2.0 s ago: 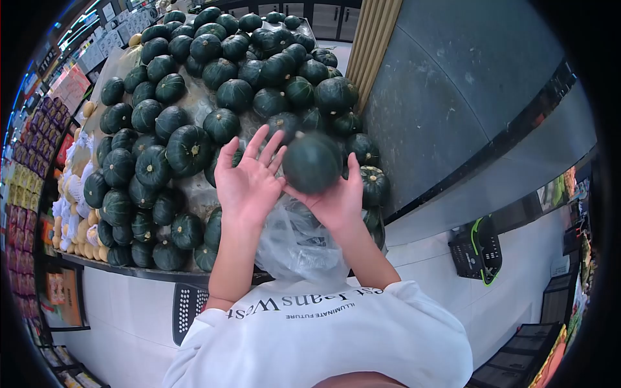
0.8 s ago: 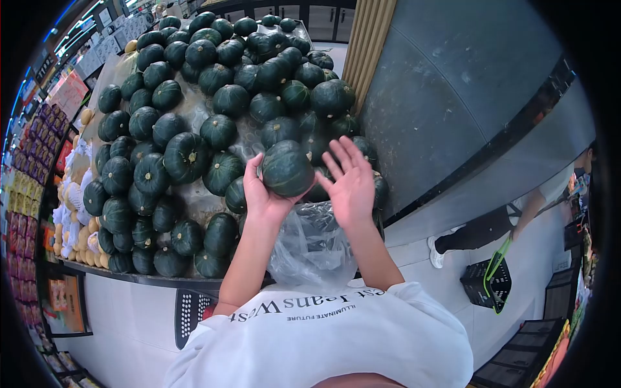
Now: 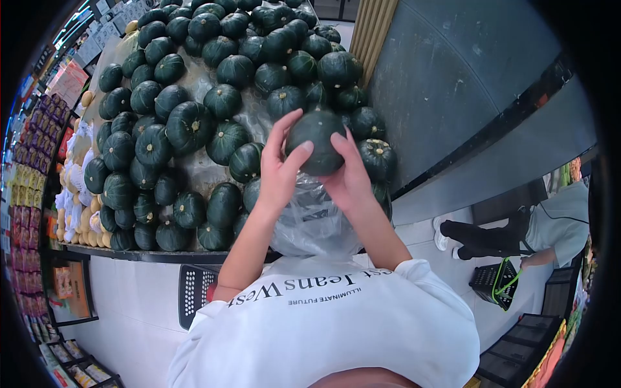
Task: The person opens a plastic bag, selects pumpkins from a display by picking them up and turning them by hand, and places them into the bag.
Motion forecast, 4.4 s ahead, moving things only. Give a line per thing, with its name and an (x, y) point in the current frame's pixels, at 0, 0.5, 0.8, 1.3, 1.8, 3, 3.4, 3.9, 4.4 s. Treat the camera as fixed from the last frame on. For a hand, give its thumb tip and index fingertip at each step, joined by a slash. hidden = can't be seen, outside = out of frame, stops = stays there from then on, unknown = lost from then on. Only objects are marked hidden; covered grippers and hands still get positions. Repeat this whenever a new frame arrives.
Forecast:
dark green pumpkin: (316, 143) (317, 161) (309, 152) (299, 130) (296, 144) (310, 147) (314, 174) (323, 234) (346, 184)
clear plastic bag: (312, 218) (312, 218) (312, 218) (312, 218) (312, 218) (312, 218) (312, 218) (280, 238) (309, 221)
left hand: (308, 144)/(300, 111) (303, 167)/(310, 125) (281, 161)/(297, 123) (297, 157)/(269, 94) (275, 166)/(257, 97) (323, 174)/(280, 117) (298, 193)/(280, 107) (289, 215)/(302, 198) (296, 214)/(293, 174)
right hand: (335, 136)/(328, 117) (306, 192)/(323, 132) (297, 197)/(347, 106) (317, 151)/(322, 106) (295, 181)/(325, 111) (320, 168)/(321, 117) (327, 209)/(313, 141) (338, 256)/(307, 214) (349, 210)/(341, 164)

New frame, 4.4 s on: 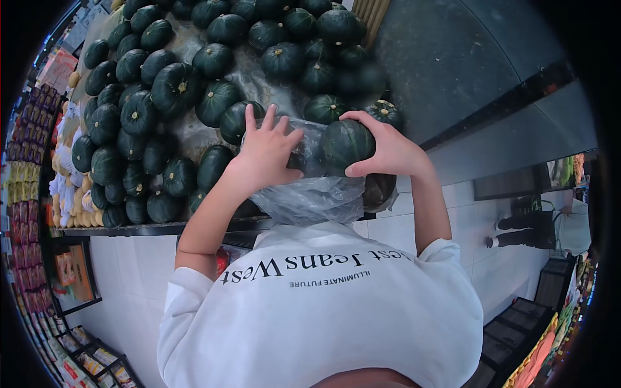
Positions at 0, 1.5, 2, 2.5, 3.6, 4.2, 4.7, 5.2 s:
dark green pumpkin: (347, 145) (326, 197) (327, 218) (317, 218) (316, 209) stops
clear plastic bag: (307, 184) (318, 209) (313, 195) (311, 178) stops
dark green ribbed pumpkin: (325, 110) (325, 110) (325, 110) (325, 110) (322, 102) (320, 104) (319, 81) (310, 71)
left hand: (293, 176)/(289, 133) (288, 216)/(299, 209) (269, 159)/(279, 150) (263, 169)/(268, 155) (328, 129)/(316, 96) (320, 126)/(300, 85) (323, 108)/(302, 58) (325, 99)/(285, 49)
right hand: (352, 173)/(343, 122) (319, 190)/(312, 180) (323, 198)/(306, 195) (352, 145)/(348, 147) (317, 98)/(331, 88) (335, 78)/(338, 73) (371, 79)/(354, 64) (370, 62)/(352, 40)

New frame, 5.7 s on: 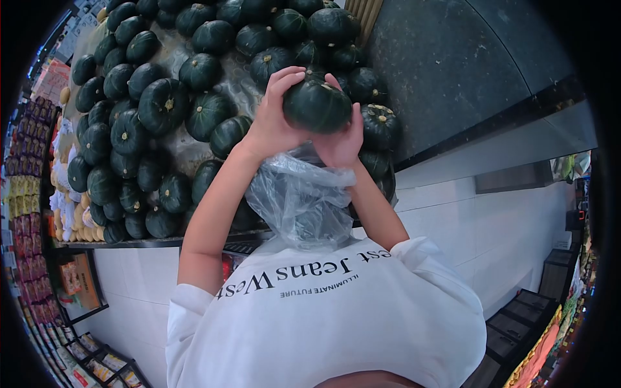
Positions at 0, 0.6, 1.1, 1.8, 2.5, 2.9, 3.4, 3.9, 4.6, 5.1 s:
dark green ribbed pumpkin: (317, 106) (320, 112) (319, 115) (321, 114) (307, 97) (298, 83) (291, 86) (293, 89) (284, 88) (295, 97)
left hand: (321, 126)/(302, 73) (327, 155)/(303, 64) (321, 154)/(305, 68) (319, 149)/(304, 71) (318, 128)/(292, 63) (305, 116)/(277, 68) (310, 115)/(264, 63) (311, 122)/(265, 65) (304, 116)/(257, 63) (301, 106)/(272, 63)
right hand: (360, 99)/(327, 76) (362, 105)/(336, 73) (358, 114)/(340, 72) (358, 108)/(341, 73) (337, 104)/(324, 77) (267, 149)/(272, 93) (262, 217)/(237, 175) (266, 220)/(245, 189) (314, 115)/(337, 75) (289, 137)/(335, 83)

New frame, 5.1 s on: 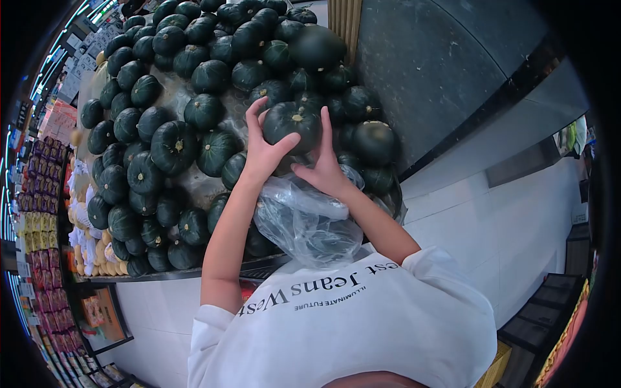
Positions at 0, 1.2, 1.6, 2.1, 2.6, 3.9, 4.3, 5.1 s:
dark green ribbed pumpkin: (292, 127) (310, 134) (310, 137) (307, 136) (297, 146) hidden hidden hidden
dark gray-green pumpkin: (271, 95) (271, 95) (271, 95) (271, 95) (271, 95) (260, 97) (258, 103) (236, 114)
left hand: (298, 136)/(266, 98) (291, 122)/(294, 117) (299, 124)/(289, 126) (302, 136)/(292, 123) (285, 122)/(270, 109) (266, 111)/(248, 113) (242, 104)/(260, 102) (212, 116)/(240, 96)
right hand: (292, 165)/(327, 108) (310, 139)/(330, 109) (312, 133)/(326, 119) (302, 136)/(318, 119) (288, 132)/(301, 102) (265, 89)/(278, 75) (269, 94)/(271, 79) (254, 134)/(248, 91)

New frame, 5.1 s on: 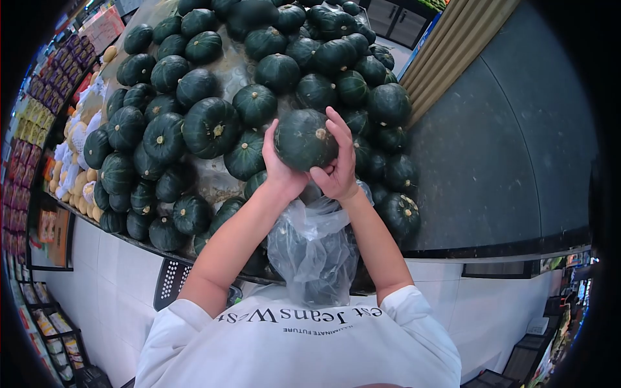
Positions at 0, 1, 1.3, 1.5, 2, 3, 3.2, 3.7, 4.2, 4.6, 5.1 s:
dark gray-green pumpkin: (306, 140) (317, 131) (324, 132) (331, 133) (331, 133) (331, 133) (331, 133) (331, 133) (331, 133) hidden hidden
green pumpkin with light stripes: (350, 88) (350, 88) (350, 88) (350, 88) (350, 88) (348, 93) (350, 100) (353, 98) (349, 85) (353, 89) (343, 122)
left hand: (271, 121)/(308, 116) (296, 130)/(297, 114) (321, 154)/(305, 116) (327, 166)/(322, 119) (330, 95)/(337, 108) (329, 79)/(355, 100) (331, 79)/(359, 90) (335, 77)/(362, 86) (332, 63)/(354, 73) (330, 61)/(363, 75) (320, 91)/(351, 104)
right hand: (310, 168)/(328, 122) (315, 134)/(326, 113) (325, 130)/(335, 115) (358, 107)/(359, 96) (382, 52)/(379, 47) (339, 75)/(359, 69) (346, 67)/(361, 64) (367, 52)/(360, 53) (367, 53)/(359, 64) (395, 34)/(366, 41) (387, 90)/(363, 77)

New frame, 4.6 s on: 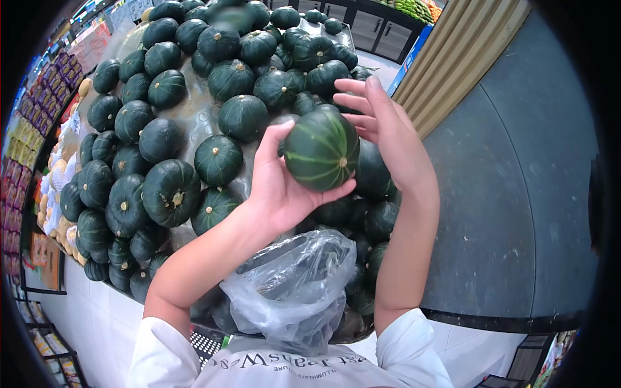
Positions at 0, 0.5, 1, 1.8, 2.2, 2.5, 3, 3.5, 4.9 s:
green pumpkin with light stripes: (321, 149) (304, 207) (302, 238) (297, 225) (298, 229) (297, 230) (296, 228) (293, 227) (300, 236)
left hand: (289, 119)/(333, 130) (268, 179)/(314, 179) (279, 215)/(316, 212) (294, 231)/(283, 189) (300, 241)/(282, 188) (303, 251)/(280, 189) (306, 252)/(276, 189) (303, 249)/(269, 186) (293, 225)/(294, 200)
right hand: (374, 75)/(338, 82) (356, 174)/(330, 139) (351, 225)/(339, 186) (319, 250)/(320, 191) (319, 261)/(323, 197) (319, 265)/(324, 199) (322, 258)/(327, 196) (318, 261)/(324, 196) (317, 236)/(316, 207)

